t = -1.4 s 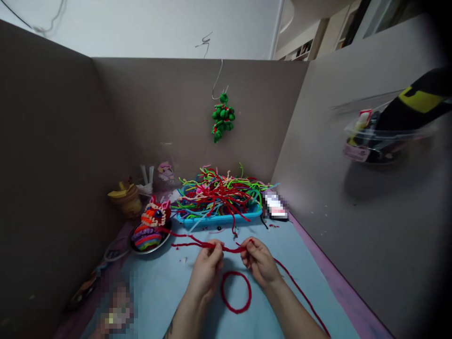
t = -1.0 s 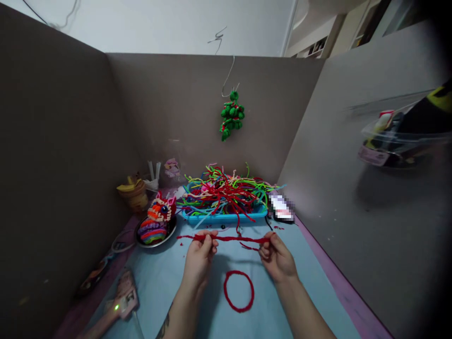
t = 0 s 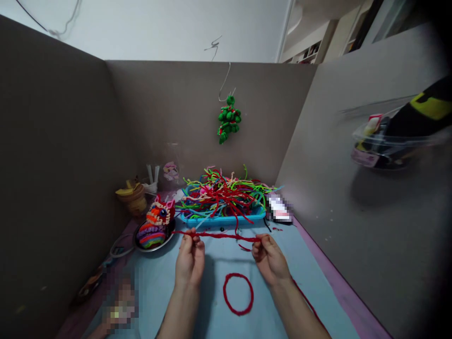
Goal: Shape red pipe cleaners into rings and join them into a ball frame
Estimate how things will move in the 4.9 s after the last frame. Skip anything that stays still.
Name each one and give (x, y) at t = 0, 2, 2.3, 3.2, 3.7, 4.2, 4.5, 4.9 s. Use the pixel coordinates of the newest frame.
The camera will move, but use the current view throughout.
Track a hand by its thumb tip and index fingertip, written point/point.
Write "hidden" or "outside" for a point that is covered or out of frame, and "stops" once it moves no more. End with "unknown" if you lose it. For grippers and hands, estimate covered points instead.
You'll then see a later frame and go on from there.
bunch of red pipe cleaners: (219, 236) (214, 246) (217, 245) (236, 262) (230, 265) (213, 251) (221, 252) (219, 251)
single red pipe cleaner: (297, 285) (297, 285) (267, 258) (251, 289) (236, 279) (229, 268) (233, 265) (228, 260)
left hand: (189, 235)/(189, 232) (212, 238)/(210, 238) (220, 242)/(218, 240) (240, 256)/(239, 259) (232, 249)/(230, 250) (209, 238)/(206, 241) (219, 240)/(216, 242) (220, 240)/(218, 238)
right hand: (260, 237)/(259, 238) (265, 249)/(263, 244) (275, 259)/(272, 263) (232, 244)/(237, 250) (236, 247)/(240, 248) (242, 282)/(243, 283) (248, 277)/(249, 280) (253, 288)/(247, 276)

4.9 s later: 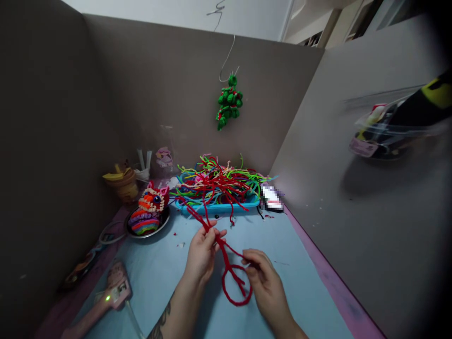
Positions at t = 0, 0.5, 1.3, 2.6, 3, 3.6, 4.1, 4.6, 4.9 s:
bunch of red pipe cleaners: (215, 236) (213, 234) (214, 235) (221, 251) (233, 253) (239, 252) (233, 250) (228, 245) (224, 239)
single red pipe cleaner: (226, 244) (213, 231) (221, 237) hidden hidden hidden hidden hidden hidden
left hand: (217, 226)/(214, 224) (209, 221)/(206, 223) (212, 226)/(211, 224) (225, 231)/(228, 235) (240, 244)/(243, 253) (244, 250)/(248, 262) (243, 246)/(246, 251) (234, 237)/(236, 244) (228, 233)/(230, 241)
right hand: (249, 269)/(243, 258) (241, 269)/(239, 264) (252, 248)/(259, 252) (242, 277)/(239, 270) (263, 203)/(257, 203) (255, 209)/(251, 205) (255, 208)/(257, 202) (273, 190)/(267, 188) (263, 204)/(257, 203)

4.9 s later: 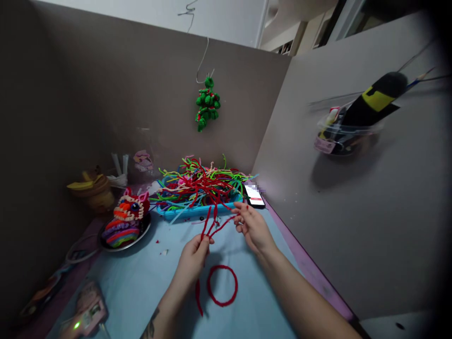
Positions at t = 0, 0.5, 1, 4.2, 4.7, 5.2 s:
bunch of red pipe cleaners: (206, 242) (214, 241) (215, 237) hidden (237, 218) (208, 229)
left hand: (210, 236)/(213, 244) (216, 243)/(219, 251) (215, 239)/(218, 248) (194, 174)/(193, 171) (239, 216)/(244, 225) (208, 218)/(209, 219)
right hand: (242, 204)/(238, 203) (231, 206)/(226, 204) (238, 201)/(238, 205) unknown

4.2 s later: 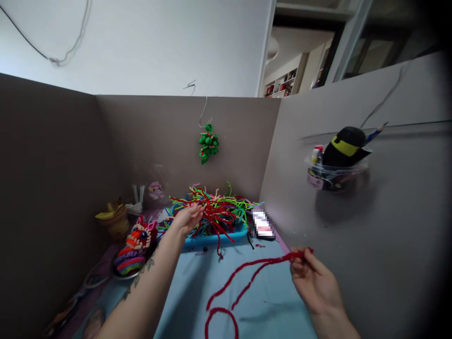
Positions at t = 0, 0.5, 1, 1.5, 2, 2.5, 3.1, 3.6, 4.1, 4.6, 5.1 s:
red pipe cleaner ring: (222, 327) (222, 327) (222, 327) (222, 327) (222, 327) (222, 327) (222, 327) (222, 327) (222, 327) outside (280, 298)
bunch of red pipe cleaners: hidden (228, 257) (205, 265) (209, 276) (205, 279) (204, 280) (206, 281) (207, 282) (206, 287) (206, 283) (179, 268)
left hand: (197, 205)/(197, 202) (229, 255)/(237, 264) (206, 253)/(206, 254) (207, 269)/(209, 268) (203, 270)/(206, 270) (208, 275)/(211, 273) (208, 276)/(209, 269) (208, 278)/(208, 271) (208, 279)/(207, 290) (203, 271)/(205, 276) (175, 260)/(175, 262)

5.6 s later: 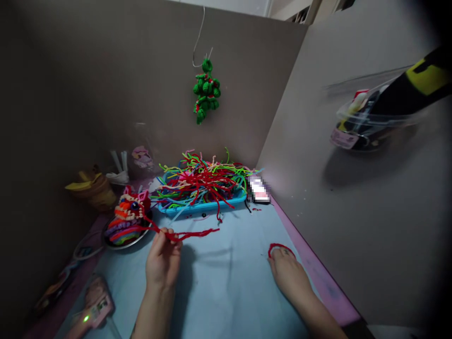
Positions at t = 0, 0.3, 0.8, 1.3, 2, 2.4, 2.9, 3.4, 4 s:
red pipe cleaner ring: (282, 255) (258, 250) (207, 287) stops
bunch of red pipe cleaners: (177, 236) (174, 236) (206, 243) (205, 244) (205, 244) (201, 246) (217, 248) (218, 252) (216, 259)
left hand: (165, 232)/(164, 232) (169, 233)/(169, 233) (200, 242)/(200, 244) (197, 239)/(200, 233) (205, 241)/(210, 240) (199, 239)/(205, 238) (218, 250)/(223, 257) (219, 251)/(223, 261) (215, 246)/(222, 262)
right hand: (273, 260)/(273, 261) (256, 258)/(254, 262) (206, 246)/(206, 243) (209, 242)/(210, 244) (213, 260)/(205, 262) (210, 262)/(204, 265) (220, 238)/(222, 233) (223, 238)/(220, 232) (217, 250)/(217, 248)

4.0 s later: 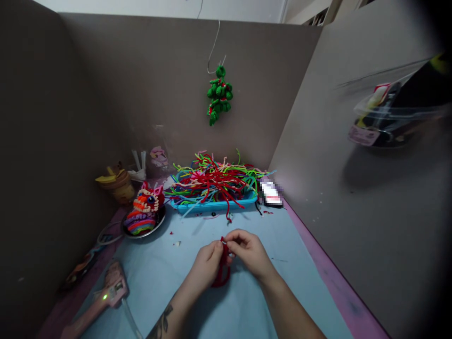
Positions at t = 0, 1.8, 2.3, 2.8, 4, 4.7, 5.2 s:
bunch of red pipe cleaners: (225, 253) (210, 228) (211, 229) (205, 234) (210, 263) (222, 256) (204, 244)
left hand: (224, 240)/(230, 258) (198, 229)/(192, 220) (196, 228)/(199, 227) (187, 228)/(187, 227) (215, 240)/(213, 242) (227, 246)/(228, 251) (206, 231)/(208, 240)
right hand: (225, 243)/(226, 243) (230, 231)/(232, 232) (233, 229)/(233, 231) (222, 239)/(227, 239) (224, 239)/(222, 242) (226, 237)/(229, 246) (222, 253)/(221, 259)

